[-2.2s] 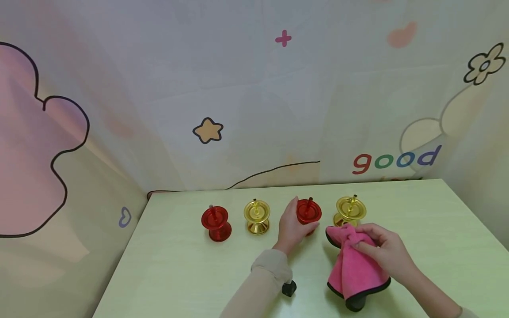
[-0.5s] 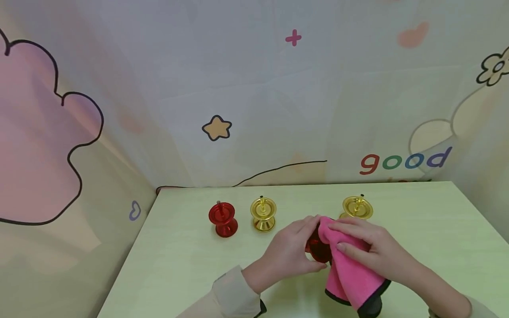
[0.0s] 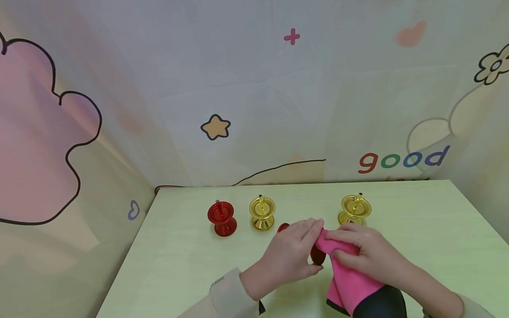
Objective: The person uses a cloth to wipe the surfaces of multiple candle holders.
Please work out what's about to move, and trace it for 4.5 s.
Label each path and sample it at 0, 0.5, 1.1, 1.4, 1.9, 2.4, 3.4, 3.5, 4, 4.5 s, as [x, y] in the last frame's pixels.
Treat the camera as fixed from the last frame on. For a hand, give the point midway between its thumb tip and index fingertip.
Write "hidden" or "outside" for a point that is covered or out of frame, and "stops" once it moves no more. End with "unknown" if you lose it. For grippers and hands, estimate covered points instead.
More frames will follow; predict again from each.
left hand: [321, 238] [326, 242] [321, 245] [322, 249] [325, 247] [328, 245] [330, 238] [331, 234] [329, 243] [330, 238]
right hand: [325, 239] [325, 241] [329, 251] [328, 250] [327, 241] [327, 240] [330, 233] [331, 231] [329, 244] [330, 232]

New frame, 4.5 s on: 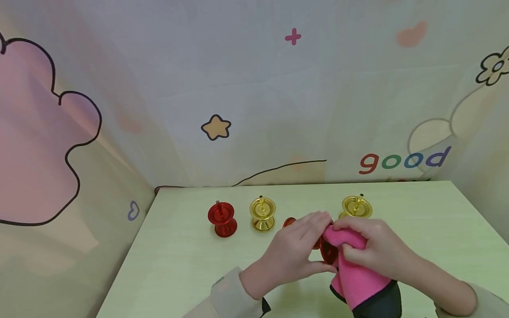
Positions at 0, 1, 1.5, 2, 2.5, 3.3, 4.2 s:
red candle holder: [321, 245] [319, 248] [314, 252] [305, 242] [309, 241] [309, 248] [311, 255]
pink cloth with black trim: [359, 273] [356, 279] [358, 282] [370, 265] [362, 268] [362, 280] [365, 272]
left hand: [331, 239] [329, 240] [329, 250] [315, 235] [317, 232] [319, 242] [318, 247]
right hand: [331, 234] [330, 239] [327, 245] [344, 221] [329, 234] [326, 241] [327, 242]

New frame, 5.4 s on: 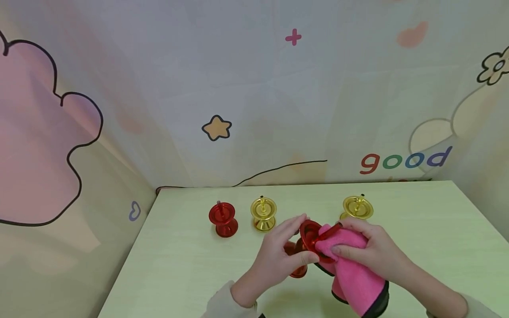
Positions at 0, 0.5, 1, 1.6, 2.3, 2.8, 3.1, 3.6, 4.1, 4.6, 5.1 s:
red candle holder: [306, 246] [308, 255] [306, 237] [307, 244] [307, 231] [307, 246] [305, 234] [306, 242] [308, 236] [306, 241] [305, 245]
pink cloth with black trim: [356, 269] [358, 271] [346, 267] [351, 263] [343, 261] [351, 265] [344, 260] [349, 266] [351, 260] [350, 267] [355, 260]
right hand: [330, 233] [328, 237] [322, 230] [324, 230] [323, 225] [325, 231] [325, 222] [324, 232] [328, 224] [323, 233] [328, 228]

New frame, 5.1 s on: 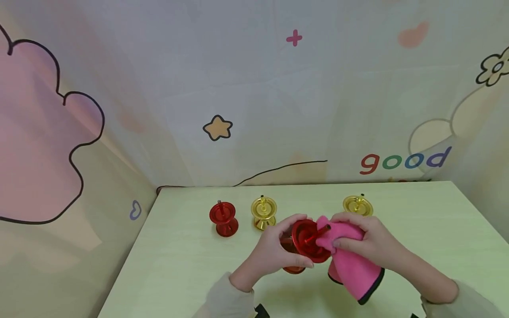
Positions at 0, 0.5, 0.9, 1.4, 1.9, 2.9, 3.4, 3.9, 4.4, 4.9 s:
red candle holder: [305, 244] [296, 227] [298, 225] [298, 226] [302, 235] [305, 234] [306, 239] [305, 231] stops
pink cloth with black trim: [355, 259] [340, 248] [327, 264] [320, 267] [332, 271] [332, 272] [336, 272] [330, 271] stops
left hand: [311, 233] [294, 211] [294, 208] [294, 211] [297, 212] [303, 216] [296, 215] [301, 213] [299, 218] [294, 208]
right hand: [328, 227] [332, 212] [317, 229] [311, 228] [318, 224] [321, 229] stops

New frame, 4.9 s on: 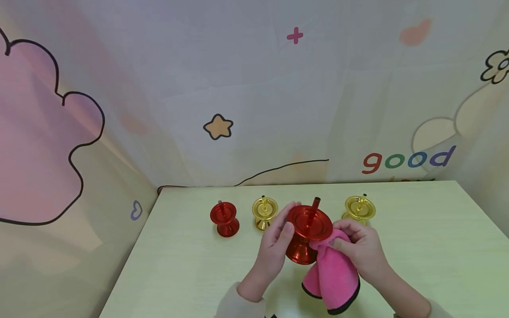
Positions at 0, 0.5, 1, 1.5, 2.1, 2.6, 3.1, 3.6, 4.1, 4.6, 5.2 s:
red candle holder: [306, 233] [304, 232] [307, 240] [309, 230] [307, 239] [315, 254] [307, 231] [309, 218] stops
pink cloth with black trim: [334, 271] [329, 274] [338, 273] [334, 265] [336, 273] [346, 273] [359, 258] [378, 264] [381, 266] [383, 267] [388, 267]
left hand: [295, 209] [308, 217] [301, 216] [303, 212] [309, 223] [317, 238] [308, 215] [311, 206] [310, 202] [311, 204] [309, 210]
right hand: [325, 229] [323, 233] [328, 231] [327, 226] [329, 233] [331, 226] [356, 220] [374, 224] [378, 228] [379, 229] [385, 230]

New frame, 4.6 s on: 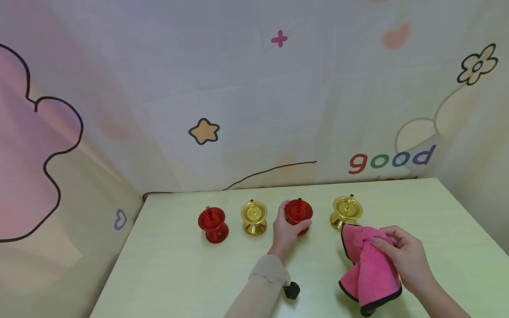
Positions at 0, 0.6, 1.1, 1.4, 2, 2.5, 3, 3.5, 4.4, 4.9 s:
pink cloth with black trim: [371, 267] [376, 266] [388, 263] [392, 262] [393, 263] [396, 265] [401, 267] [403, 265] [376, 259] [372, 268]
gold candle holder: [346, 213] [346, 213] [346, 213] [346, 213] [346, 213] [350, 212] [350, 213] [354, 230] [351, 249] [346, 248]
left hand: [300, 205] [298, 212] [331, 219] [337, 212] [342, 205] [345, 204] [346, 205] [350, 224] [346, 240] [344, 240]
right hand: [366, 229] [371, 229] [389, 227] [394, 226] [397, 229] [402, 231] [407, 233] [408, 232] [367, 226] [354, 230]

